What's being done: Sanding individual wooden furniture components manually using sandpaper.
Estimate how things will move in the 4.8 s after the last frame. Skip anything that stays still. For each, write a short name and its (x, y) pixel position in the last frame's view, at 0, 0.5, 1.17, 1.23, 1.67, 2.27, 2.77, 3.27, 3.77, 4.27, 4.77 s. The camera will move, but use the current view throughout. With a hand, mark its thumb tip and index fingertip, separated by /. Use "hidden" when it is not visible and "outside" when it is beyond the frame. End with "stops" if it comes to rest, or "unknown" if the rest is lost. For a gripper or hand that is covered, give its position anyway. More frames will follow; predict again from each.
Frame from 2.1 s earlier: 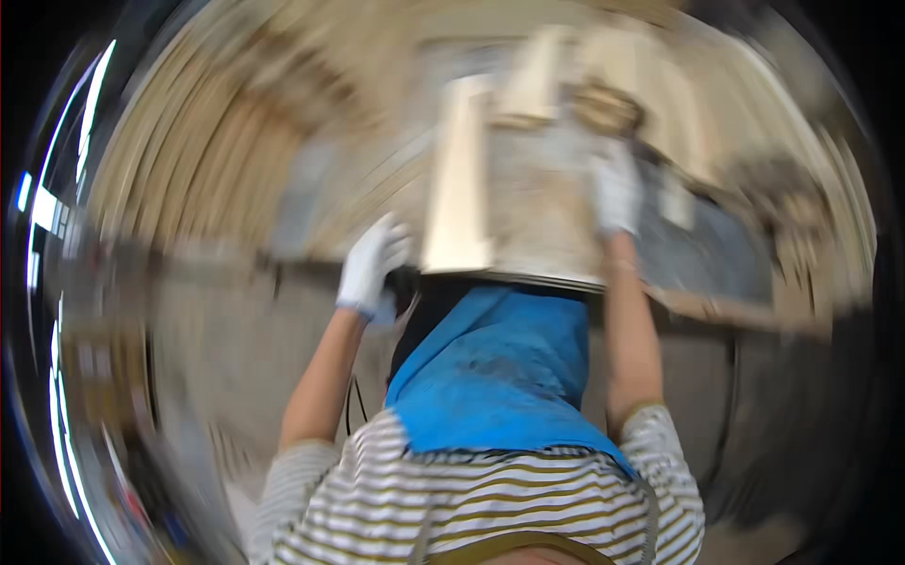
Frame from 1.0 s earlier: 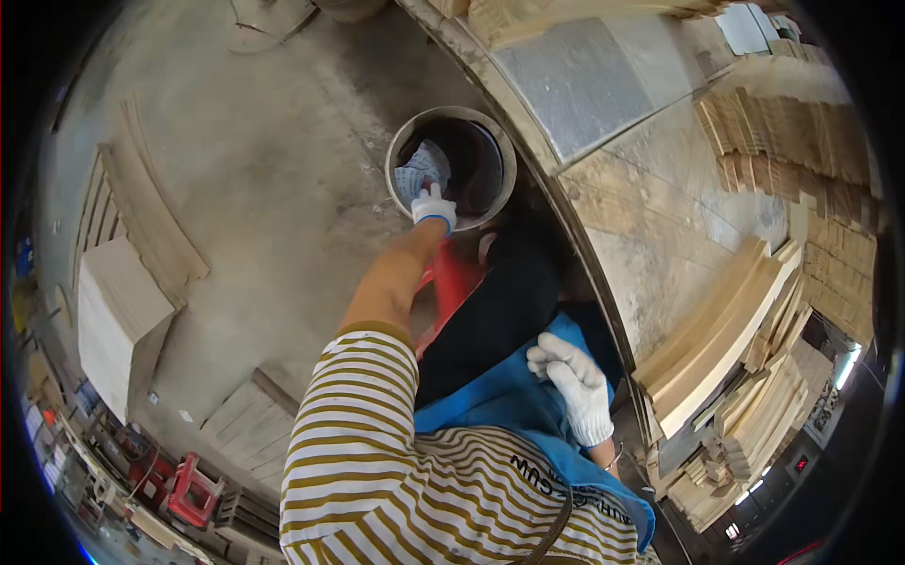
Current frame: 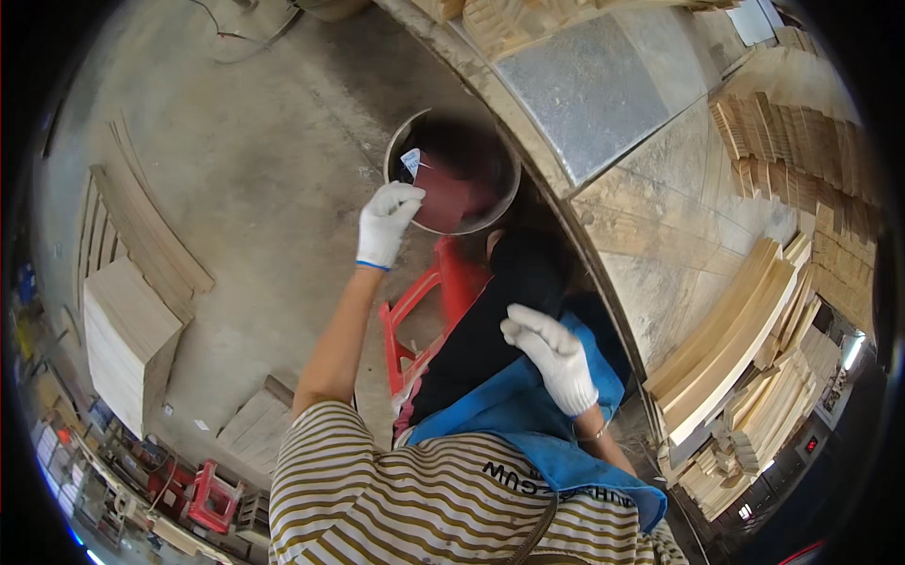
folded maroon sandpaper piece: (443, 199) (415, 318) (454, 390) (458, 396) (533, 364) (561, 325) (530, 396) (568, 400) (584, 406) (579, 418) (598, 392)
maroon sandpaper sheet with blue printed backing: (421, 181) (374, 310) (389, 283) (334, 236) (428, 156) (441, 196) stops
left hand: (415, 205)/(418, 197) (381, 301)/(398, 280) (378, 228)/(368, 232) (343, 199)/(333, 203) (427, 120)/(422, 115) (451, 262)/(464, 235) (528, 368)/(543, 330) (564, 429)/(582, 360) (574, 432)/(605, 359) (566, 432)/(589, 403) (718, 283)/(713, 226)
right hand: (524, 337)/(517, 311) (443, 310)/(427, 263) (463, 389)/(478, 387) (483, 394)/(496, 390) (545, 363)/(546, 355) (594, 319)/(586, 301) (532, 420)/(542, 411) (574, 399)/(587, 386) (578, 426)/(608, 379) (576, 427)/(593, 402) (604, 396)/(602, 372)

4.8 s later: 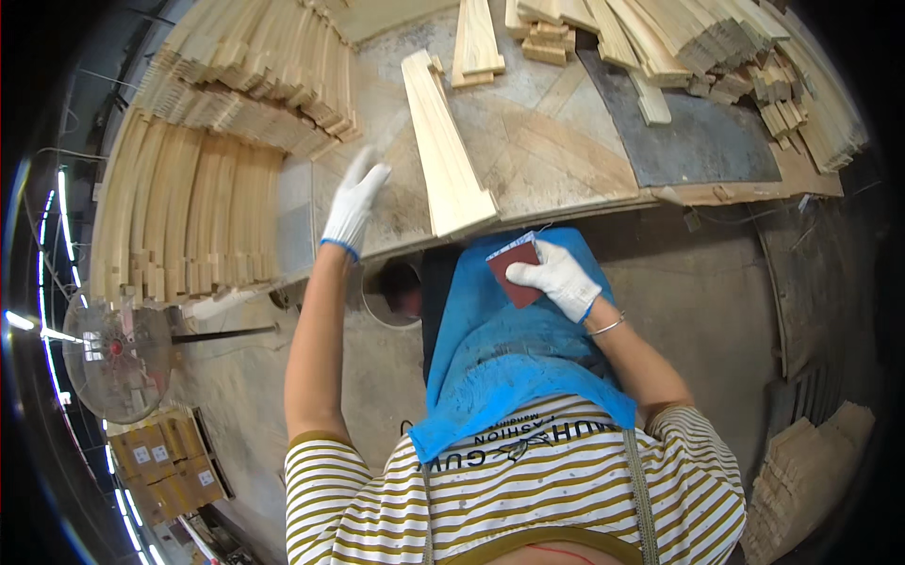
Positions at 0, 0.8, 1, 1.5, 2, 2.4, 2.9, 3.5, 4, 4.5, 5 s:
folded maroon sandpaper piece: (516, 270) (500, 272) (517, 276) (587, 239) (608, 219) (608, 211) (599, 205) (597, 206) (574, 118) (567, 122) (621, 162)
curved notched wooden slat: (444, 147) (446, 151) (448, 165) (467, 175) (528, 162) (522, 169) (517, 173) (515, 170) (545, 185) (457, 226) (436, 227)
small stack of curved wooden slats: (451, 153) (458, 160) (454, 180) (453, 203) (487, 192) (477, 198) stops
left hand: (385, 167)/(378, 155) (414, 54)/(417, 72) (405, 72)/(408, 92) (338, 154)/(344, 163) (495, 213)/(502, 139) (479, 216)/(492, 147) (483, 217)/(496, 149) (486, 220)/(498, 150) (485, 241)/(508, 165) (438, 156)/(488, 180) (435, 130)/(499, 160)
right hand: (506, 268)/(503, 258) (492, 263)/(478, 258) (512, 267)/(498, 263) (587, 227)/(579, 219) (613, 205)/(602, 198) (616, 196)/(603, 187) (608, 191)/(596, 182) (608, 191)/(594, 183) (571, 116)/(573, 104) (563, 105)/(560, 90) (622, 148)/(616, 142)

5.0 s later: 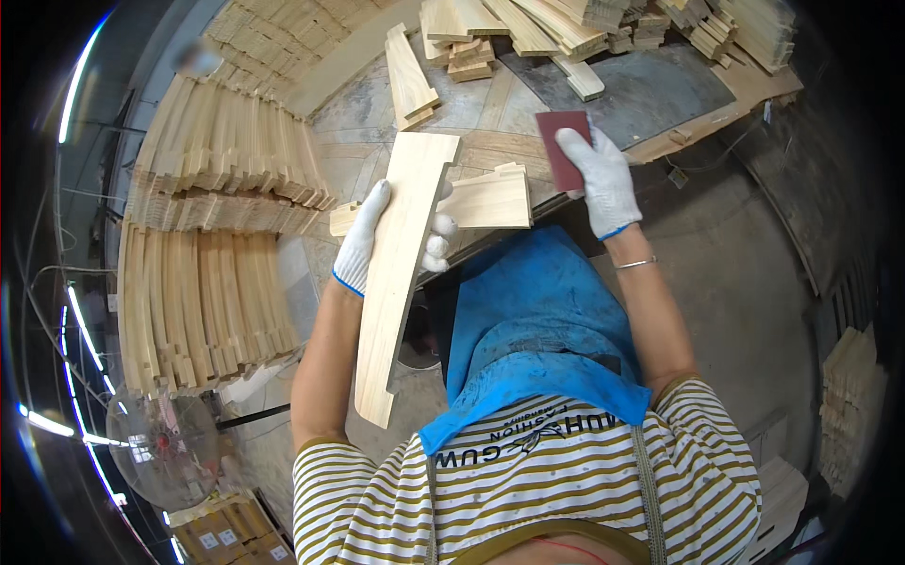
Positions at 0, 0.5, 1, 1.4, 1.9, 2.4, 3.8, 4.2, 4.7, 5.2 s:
folded maroon sandpaper piece: (564, 148) (474, 181) (425, 157) (486, 179) (417, 309) (442, 345) (581, 254) (552, 245) (541, 248) (531, 244)
curved notched wooden slat: (397, 268) (413, 292) (400, 301) (363, 272) (374, 267) (347, 270) (451, 208) (446, 214) (440, 223) (436, 243)
small stack of curved wooden slats: (467, 202) (467, 202) (467, 202) (467, 202) (467, 202) (467, 202) (467, 202) (482, 196) (485, 198) (452, 204)
left hand: (381, 180)/(448, 188) (386, 194)/(448, 196) (360, 208)/(418, 196) (315, 189)/(363, 171) (308, 171)/(345, 153) (253, 207)/(276, 170) (464, 246)/(465, 155) (434, 237)/(440, 165) (422, 260)/(429, 178) (431, 291)/(430, 203)
right hand: (559, 135)/(554, 131) (473, 181)/(485, 173) (427, 169)/(436, 157) (465, 183)/(471, 169) (419, 321)/(417, 298) (449, 347)/(431, 338) (577, 242)/(575, 234) (552, 233)/(542, 228) (539, 239)/(527, 235) (528, 252)/(524, 228)

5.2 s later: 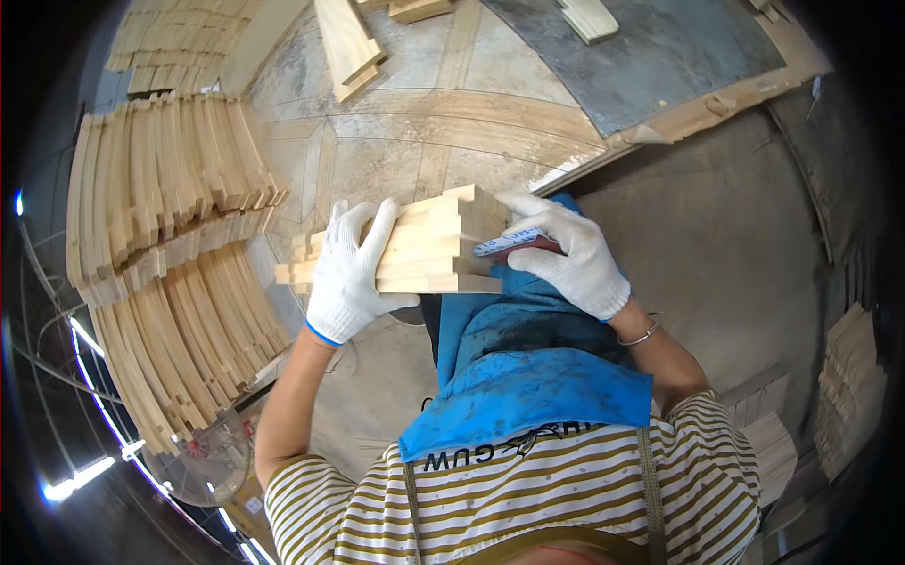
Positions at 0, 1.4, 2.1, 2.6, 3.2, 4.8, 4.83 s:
folded maroon sandpaper piece: (518, 246) (492, 112) (462, 91) (467, 103) (425, 150) (273, 226) (284, 236)
curved notched wooden slat: (403, 251) (364, 237) (380, 217) (396, 224) (307, 319) (282, 293) (284, 294)
small stack of curved wooden slats: (407, 232) (353, 225) (366, 197) (384, 209) (313, 316) (296, 290) (296, 291)
left hand: (409, 293)/(390, 199) (271, 276)/(287, 226) (372, 253)/(299, 207) (404, 252)/(357, 190) (318, 340)/(320, 311) (322, 318)/(271, 311) (323, 315)/(272, 309)
right hand: (515, 256)/(509, 225) (475, 97)/(498, 67) (437, 87)/(450, 68) (455, 86)/(458, 70) (412, 139)/(412, 125) (289, 246)/(298, 238) (294, 250)/(300, 243)

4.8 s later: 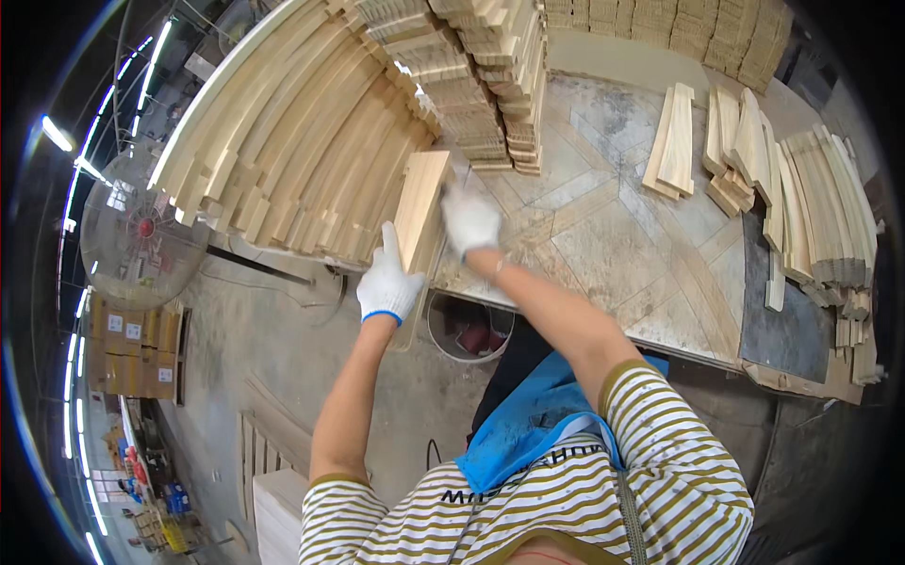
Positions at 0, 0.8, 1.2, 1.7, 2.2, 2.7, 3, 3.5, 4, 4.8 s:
folded maroon sandpaper piece: (451, 185) (638, 274) (638, 285) (634, 290) (686, 285) (681, 257) (673, 277) (699, 287) (637, 287) (679, 231)
curved notched wooden slat: (416, 226) (392, 236) stops
small stack of curved wooden slats: (428, 236) (409, 246) stops
curved notched wooden slat: (677, 140) (677, 140) (678, 129) (647, 131) (615, 217) (633, 318) (627, 349) (652, 362) (660, 355) (626, 181)
curved notched wooden slat: (659, 144) (659, 144) (658, 131) (627, 147) (594, 214) (591, 234) stops
left hand: (423, 277)/(381, 223) (555, 230)/(527, 164) (664, 168)/(624, 116) (625, 169)/(601, 134) (551, 267)/(545, 204) (573, 350)/(569, 298) (566, 336)/(580, 321) (621, 353)/(639, 319) (619, 325)/(639, 300) (607, 225)/(601, 203)
right hand: (448, 204)/(453, 204) (643, 259)/(638, 247) (640, 282)/(640, 277) (634, 289)/(637, 277) (692, 273)/(688, 265) (686, 248)/(684, 239) (677, 263)/(679, 254) (704, 273)/(703, 267) (635, 284)/(644, 278) (688, 219)/(690, 208)

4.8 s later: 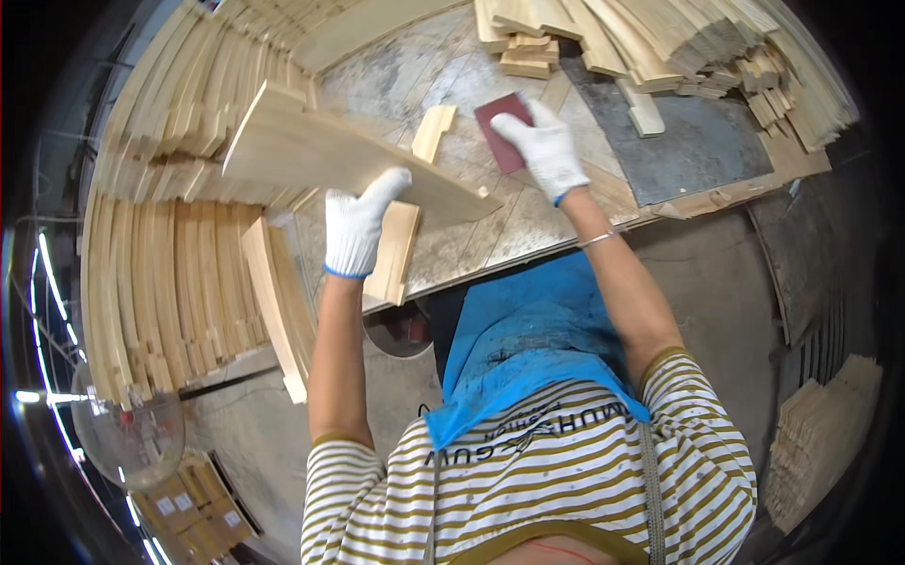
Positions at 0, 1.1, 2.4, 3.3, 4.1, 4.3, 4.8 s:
folded maroon sandpaper piece: (505, 131) (472, 145) (588, 186) (487, 193) (502, 277) (508, 268) (572, 265)
curved notched wooden slat: (346, 158) (415, 272) (483, 223) (477, 215) stops
curved notched wooden slat: (407, 209) (407, 209) (407, 209) (375, 202) (389, 210) (398, 206) (391, 329)
left hand: (407, 187)/(397, 169) (413, 220)/(427, 219) (481, 224)/(477, 198) (379, 141)/(397, 154) (396, 173)/(342, 170) (415, 187)/(350, 189) (306, 272)/(396, 226)
right hand: (501, 115)/(506, 101) (463, 141)/(472, 125) (581, 168)/(594, 158) (473, 176)/(476, 159) (494, 275)/(475, 230) (500, 264)/(501, 228) (571, 257)/(559, 254)

